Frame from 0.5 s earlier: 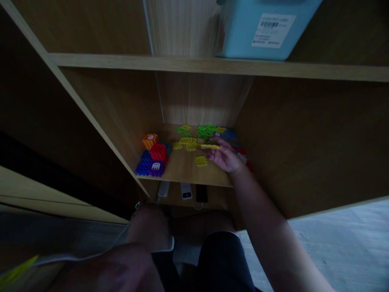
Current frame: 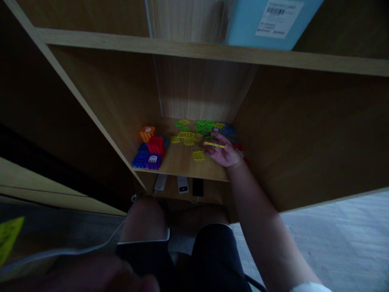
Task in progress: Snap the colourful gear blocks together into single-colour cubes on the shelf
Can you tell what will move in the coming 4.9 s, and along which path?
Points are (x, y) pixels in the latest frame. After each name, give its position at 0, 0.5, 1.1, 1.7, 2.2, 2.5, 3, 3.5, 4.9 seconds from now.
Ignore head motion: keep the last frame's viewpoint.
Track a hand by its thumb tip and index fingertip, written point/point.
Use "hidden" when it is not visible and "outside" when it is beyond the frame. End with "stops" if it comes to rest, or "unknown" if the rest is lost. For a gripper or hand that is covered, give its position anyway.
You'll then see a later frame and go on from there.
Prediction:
yellow gear tile: (215, 145) (215, 147) (211, 151) (202, 140) (200, 144) stops
right hand: (225, 145)/(211, 134) (227, 148)/(211, 136) (221, 149)/(208, 141) (209, 139)/(203, 139) (208, 139)/(201, 137) (208, 138)/(200, 137) (209, 139)/(203, 137) (208, 140)/(203, 138) (205, 146)/(198, 141)

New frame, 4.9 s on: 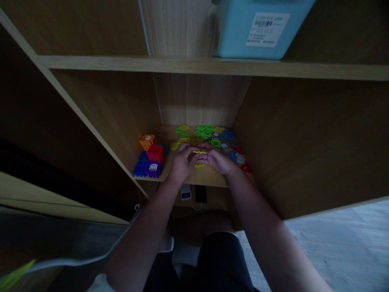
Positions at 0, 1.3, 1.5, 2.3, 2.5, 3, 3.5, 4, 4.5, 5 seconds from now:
yellow gear tile: (199, 152) (199, 152) (199, 153) (199, 153) (199, 153) (196, 152) (196, 148) (200, 155) (197, 158) (197, 160)
left hand: (198, 154)/(199, 152) (197, 154)/(201, 153) (198, 154)/(201, 153) (199, 154)/(200, 153) (198, 155)/(201, 154) (195, 154)/(199, 152) (195, 156)/(193, 150) (193, 164)/(195, 162) stops
right hand: (204, 153)/(198, 147) (206, 145)/(202, 148) (204, 147)/(202, 148) (204, 148)/(202, 148) (204, 148)/(202, 148) (202, 150)/(201, 149) (200, 151)/(202, 149) (203, 159)/(204, 157) (201, 163)/(200, 161) (201, 164)/(199, 160)

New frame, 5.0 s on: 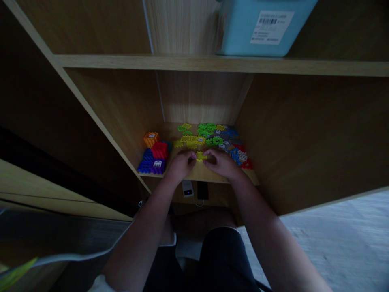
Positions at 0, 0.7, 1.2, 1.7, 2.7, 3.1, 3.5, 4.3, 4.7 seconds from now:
yellow gear tile: hidden hidden hidden hidden (190, 150) (191, 151) (188, 152) (203, 150) (202, 148)
left hand: (193, 161)/(197, 160) (194, 161)/(197, 160) (194, 160)/(197, 161) (194, 161)/(197, 161) (189, 157)/(192, 153) (192, 156)/(192, 153) (188, 156)/(190, 149) (202, 153)/(203, 151) (199, 146)/(200, 159)
right hand: (204, 161)/(202, 157) (214, 152)/(209, 152) (213, 154)/(208, 153) (213, 154)/(207, 153) (200, 165)/(202, 152) (200, 166)/(201, 151) (200, 166)/(202, 152) (209, 152)/(205, 149) (208, 153)/(208, 146)

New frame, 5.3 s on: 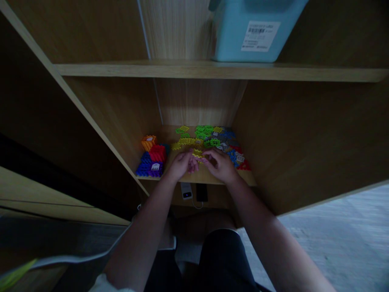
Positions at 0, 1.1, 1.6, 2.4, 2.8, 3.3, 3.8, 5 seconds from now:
left hand: (194, 147)/(197, 169) (197, 150)/(197, 159) (199, 152)/(202, 159) (198, 151)/(198, 162) (203, 159)/(200, 161) (193, 149)/(204, 166) (196, 152)/(201, 169) (204, 159)/(200, 156)
right hand: (203, 160)/(202, 156) (208, 155)/(203, 153) (210, 152)/(207, 152) (209, 155)/(202, 154) (198, 166)/(198, 150) (204, 160)/(197, 155) (205, 159)/(198, 154) (205, 158)/(206, 156)

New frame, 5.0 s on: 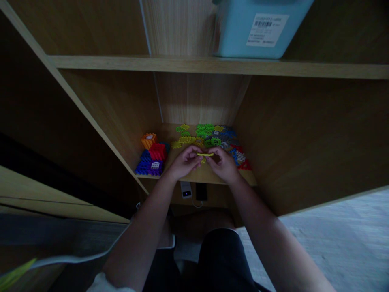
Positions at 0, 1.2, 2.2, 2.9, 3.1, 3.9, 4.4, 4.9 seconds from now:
left hand: (205, 158)/(201, 155) (197, 155)/(195, 148) (190, 153)/(192, 152) (189, 154)/(192, 153) (190, 154)/(192, 154) (190, 154)/(193, 154) (190, 152)/(193, 150) (190, 151)/(193, 149)

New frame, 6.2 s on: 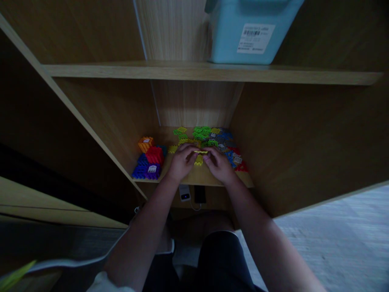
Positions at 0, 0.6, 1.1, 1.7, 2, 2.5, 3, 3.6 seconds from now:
yellow gear tile: (201, 152) (198, 153) (197, 157) stops
left hand: (197, 153)/(201, 152) (193, 153)/(200, 151) (186, 155)/(190, 151) (187, 157)/(192, 155) stops
right hand: (204, 157)/(201, 152) (203, 158)/(200, 152) (200, 162)/(200, 158) (200, 163)/(201, 160) (200, 163)/(201, 160) (200, 164)/(200, 159) (200, 164)/(200, 159) (209, 160)/(204, 155)

